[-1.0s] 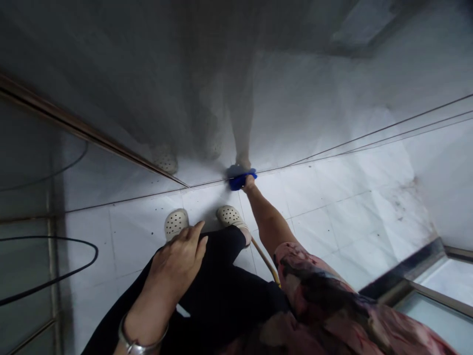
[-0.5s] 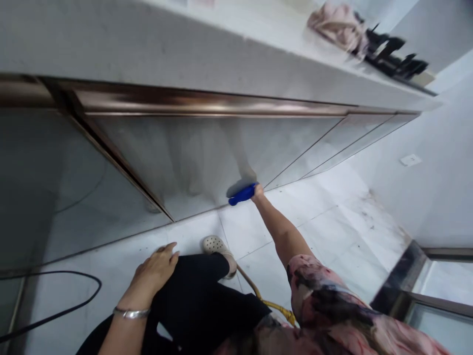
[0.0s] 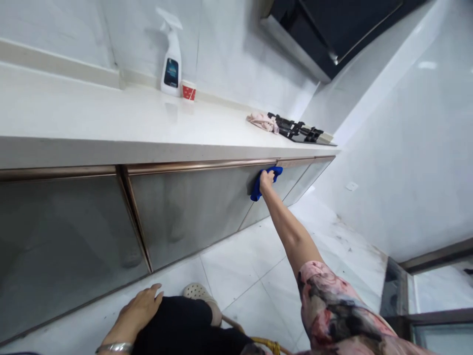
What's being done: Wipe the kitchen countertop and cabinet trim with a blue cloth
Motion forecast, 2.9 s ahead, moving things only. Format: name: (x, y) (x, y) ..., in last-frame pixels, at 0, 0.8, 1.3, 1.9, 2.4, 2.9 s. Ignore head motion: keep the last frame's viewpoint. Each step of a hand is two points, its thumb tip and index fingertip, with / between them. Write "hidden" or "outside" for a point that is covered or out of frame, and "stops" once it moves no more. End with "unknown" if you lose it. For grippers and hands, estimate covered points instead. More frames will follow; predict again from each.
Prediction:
blue cloth: (263, 181) (229, 183) (187, 197) (59, 222) (185, 200) (156, 206)
left hand: (159, 290)/(158, 285) (159, 289)/(163, 282) (168, 286)/(170, 281) (137, 309)/(139, 297) (136, 309)/(137, 300) (167, 296)/(172, 286)
right hand: (263, 169)/(266, 167) (227, 188)/(225, 170) (183, 192)/(189, 171) (44, 212)/(13, 190) (188, 195)/(181, 178) (154, 198)/(156, 175)

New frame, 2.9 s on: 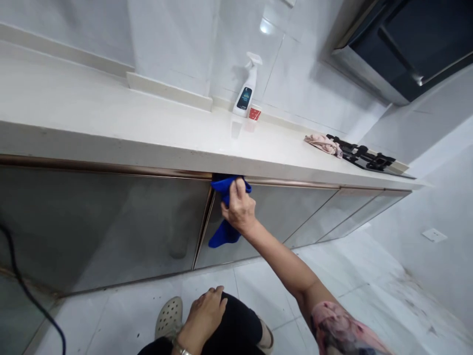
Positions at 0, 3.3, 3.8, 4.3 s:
blue cloth: (227, 209) (299, 197) (329, 200) (294, 203)
left hand: (221, 298)/(221, 288) (205, 303)/(204, 295) (212, 295)/(210, 288) (213, 291)/(210, 283)
right hand: (226, 201)/(231, 181) (297, 200)/(299, 183) (327, 191)/(328, 188) (295, 197)/(297, 188)

